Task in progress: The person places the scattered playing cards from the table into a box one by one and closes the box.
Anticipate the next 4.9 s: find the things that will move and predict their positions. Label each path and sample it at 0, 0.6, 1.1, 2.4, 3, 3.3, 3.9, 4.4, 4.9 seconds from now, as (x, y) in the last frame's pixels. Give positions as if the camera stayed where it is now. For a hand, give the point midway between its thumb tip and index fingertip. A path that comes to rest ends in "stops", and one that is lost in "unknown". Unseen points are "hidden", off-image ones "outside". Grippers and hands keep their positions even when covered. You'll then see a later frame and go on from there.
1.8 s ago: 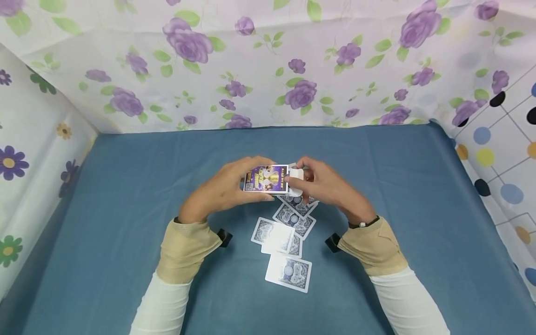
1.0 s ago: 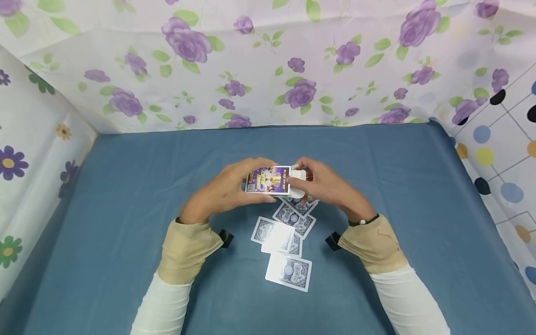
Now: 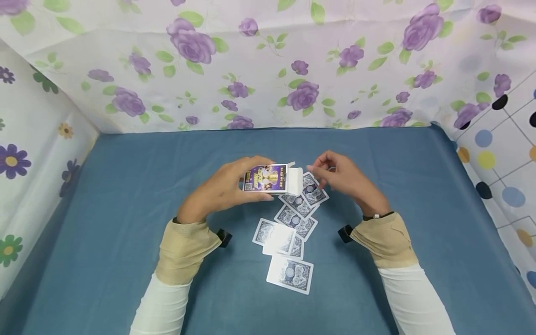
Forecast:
blue-backed playing card: (312, 190) (312, 190) (310, 191) (310, 185) (310, 167) (312, 171) (322, 163) (322, 160) (308, 169)
right hand: (307, 168) (307, 181) (308, 189) (309, 177) (314, 165) (312, 162) (318, 153) (320, 148) (305, 156)

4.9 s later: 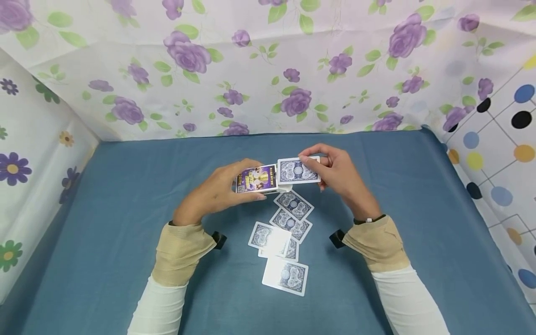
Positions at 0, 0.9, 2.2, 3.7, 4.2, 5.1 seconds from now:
blue-backed playing card: (299, 170) (294, 175) (283, 176) hidden hidden hidden
right hand: (297, 159) (292, 163) (295, 160) (293, 164) (295, 187) (297, 206)

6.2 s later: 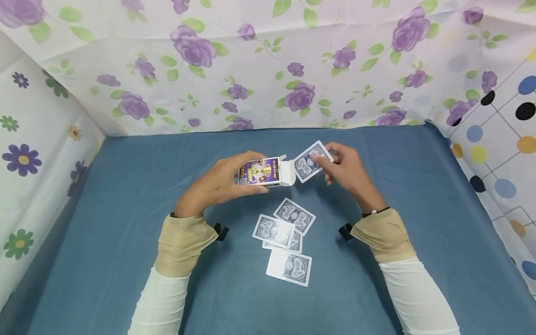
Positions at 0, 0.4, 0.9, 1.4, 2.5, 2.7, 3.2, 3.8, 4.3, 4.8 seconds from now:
purple playing card box: (260, 172) (261, 173) (260, 173) (260, 171) (261, 172) (262, 173) (265, 175) (266, 176) (268, 178) (271, 181)
blue-backed playing card: (312, 162) (318, 142) (316, 147) (307, 159) (299, 171) (298, 172) (294, 175) (292, 177) (294, 179) hidden
left hand: (263, 175) (264, 177) (264, 176) (264, 174) (265, 176) (267, 176) (269, 177) (270, 179) (272, 180) (275, 182)
right hand: (312, 159) (321, 144) (319, 147) (312, 158) (303, 171) (303, 172) (297, 174) (294, 178) (290, 179) (287, 181)

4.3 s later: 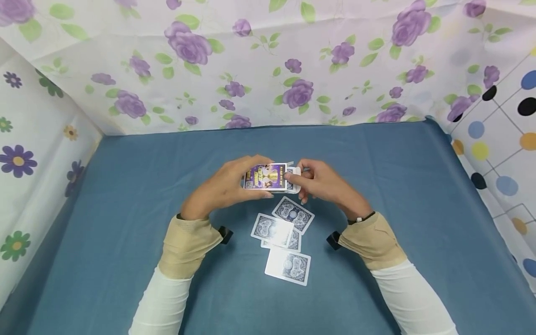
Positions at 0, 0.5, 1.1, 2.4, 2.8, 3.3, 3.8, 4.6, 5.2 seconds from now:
purple playing card box: (265, 177) (268, 180) (273, 184) (243, 177) (237, 182) (238, 184) stops
blue-backed playing card: (272, 230) (272, 230) (272, 230) (272, 230) (272, 230) (276, 228) (286, 218) (292, 210) (299, 188)
left hand: (269, 179) (272, 182) (277, 186) (249, 181) (242, 186) (243, 187) stops
right hand: (288, 178) (285, 180) (288, 182) (291, 214) (276, 233) (279, 232) (287, 224) (298, 211) (311, 191)

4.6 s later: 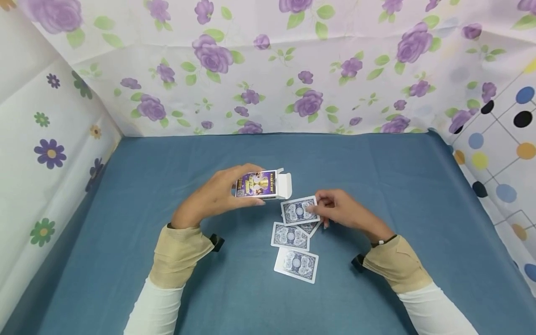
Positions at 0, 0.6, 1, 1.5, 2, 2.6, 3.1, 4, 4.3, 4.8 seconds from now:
purple playing card box: (256, 184) (256, 184) (257, 185) (257, 184) (258, 185) (259, 186) (260, 187) (264, 190) (267, 192) (269, 194)
blue-backed playing card: (301, 210) (308, 189) (311, 187) (315, 182) (314, 181) (312, 182) (308, 185) (299, 192) (296, 194) (297, 197)
left hand: (260, 187) (260, 187) (260, 188) (261, 188) (262, 188) (263, 189) (264, 189) (269, 193) (271, 195) (273, 197)
right hand: (308, 210) (320, 192) (322, 188) (327, 182) (327, 182) (327, 181) (322, 184) (311, 192) (308, 195) (307, 198)

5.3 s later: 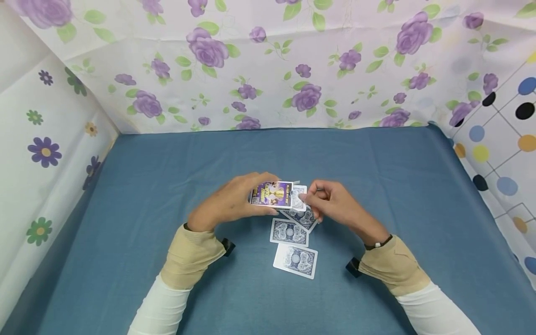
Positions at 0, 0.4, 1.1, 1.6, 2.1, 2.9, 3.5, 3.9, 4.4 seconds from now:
right hand: (302, 199) (301, 195) (295, 197) (294, 194) (302, 184) (305, 203) (304, 216) (306, 219) (305, 212)

